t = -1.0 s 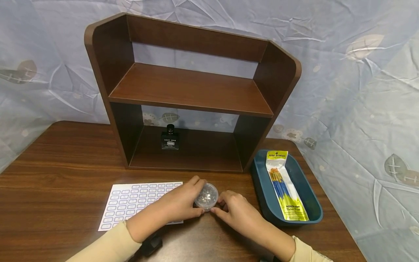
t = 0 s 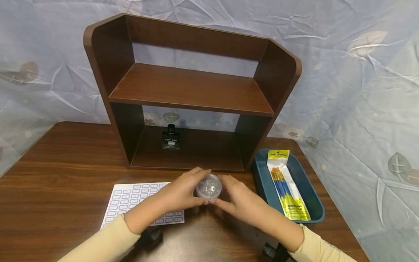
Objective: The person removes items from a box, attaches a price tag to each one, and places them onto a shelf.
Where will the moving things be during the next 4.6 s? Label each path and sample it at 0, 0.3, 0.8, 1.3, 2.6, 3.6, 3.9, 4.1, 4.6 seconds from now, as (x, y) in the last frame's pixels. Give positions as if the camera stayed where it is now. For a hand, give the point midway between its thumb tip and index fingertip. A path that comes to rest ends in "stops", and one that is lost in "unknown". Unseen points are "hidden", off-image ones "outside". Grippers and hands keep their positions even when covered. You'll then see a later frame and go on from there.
round clear plastic container: (209, 188) (211, 178) (211, 159) (211, 146) stops
left hand: (210, 185) (210, 176) (209, 157) (208, 144) (208, 142) (208, 141) stops
right hand: (211, 188) (213, 179) (215, 160) (214, 146) (213, 144) (213, 144) (214, 145) (214, 145) (219, 144)

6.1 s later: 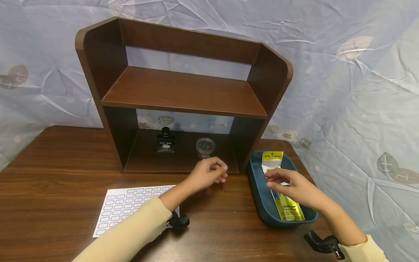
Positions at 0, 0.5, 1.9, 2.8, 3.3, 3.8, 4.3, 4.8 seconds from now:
left hand: (226, 169) (241, 185) (262, 198) stops
right hand: (264, 181) (279, 181) (279, 181) (275, 183) (275, 181) (275, 180) (279, 179) (277, 185)

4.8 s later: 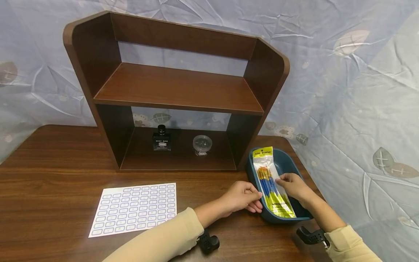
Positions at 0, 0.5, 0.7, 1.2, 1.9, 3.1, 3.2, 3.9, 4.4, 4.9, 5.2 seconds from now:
yellow pack of artist brushes: (271, 183) (272, 182) (273, 180) (276, 175) (282, 170) (282, 183) (282, 184) (262, 195) (238, 207) (224, 209) (218, 208)
left hand: (261, 196) (261, 196) (261, 196) (261, 196) (260, 196) (242, 189) (238, 188) (215, 179) (188, 179) (158, 181) (146, 187)
right hand: (275, 181) (276, 179) (277, 178) (281, 171) (287, 164) (288, 179) (289, 181) (269, 192) (244, 200) (229, 204) (225, 203)

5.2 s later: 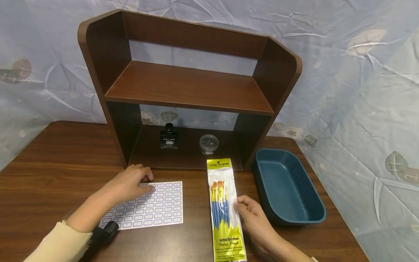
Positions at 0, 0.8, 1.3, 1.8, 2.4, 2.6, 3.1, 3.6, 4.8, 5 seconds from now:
white sheet of price labels: (143, 205) (143, 205) (143, 205) (143, 205) (142, 205) (142, 205) (143, 204) (148, 205) (166, 195) (168, 192)
left hand: (153, 185) (147, 188) (147, 186) (145, 183) (146, 183) (145, 183) (145, 183) (147, 184) (164, 174) (165, 172)
right hand: (231, 203) (225, 201) (224, 202) (226, 203) (227, 199) (227, 199) (228, 200) (226, 197) (216, 190) (215, 189)

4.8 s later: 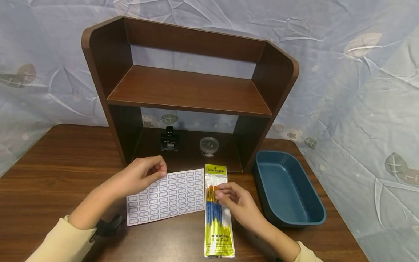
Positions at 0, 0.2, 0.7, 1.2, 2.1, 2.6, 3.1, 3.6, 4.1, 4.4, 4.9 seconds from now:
white sheet of price labels: (166, 196) (167, 193) (172, 194) (180, 199) (196, 199) (205, 192) (208, 188) (205, 187) (205, 185) (208, 185) (210, 183)
left hand: (164, 175) (165, 174) (173, 174) (180, 179) (181, 175) (178, 176) (184, 175) (191, 170) (193, 169) (195, 168) (204, 170)
right hand: (216, 191) (215, 190) (215, 187) (213, 188) (223, 194) (233, 190) (237, 189) (233, 193) (243, 182) (252, 169) (228, 174)

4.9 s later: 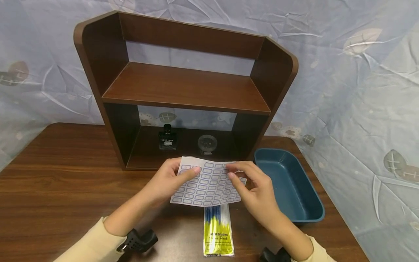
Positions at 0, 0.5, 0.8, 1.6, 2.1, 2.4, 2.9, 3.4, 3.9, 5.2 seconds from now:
white sheet of price labels: (209, 182) (210, 184) (211, 183) (211, 184) (211, 183) (211, 183) (211, 182) (209, 181) (209, 182) (173, 189)
left hand: (202, 168) (210, 172) (212, 173) (213, 174) (215, 175) (215, 175) (215, 174) (213, 174) (212, 176) (160, 169)
right hand: (227, 173) (220, 173) (219, 175) (222, 175) (223, 174) (223, 174) (224, 174) (223, 178) (222, 180) (225, 182)

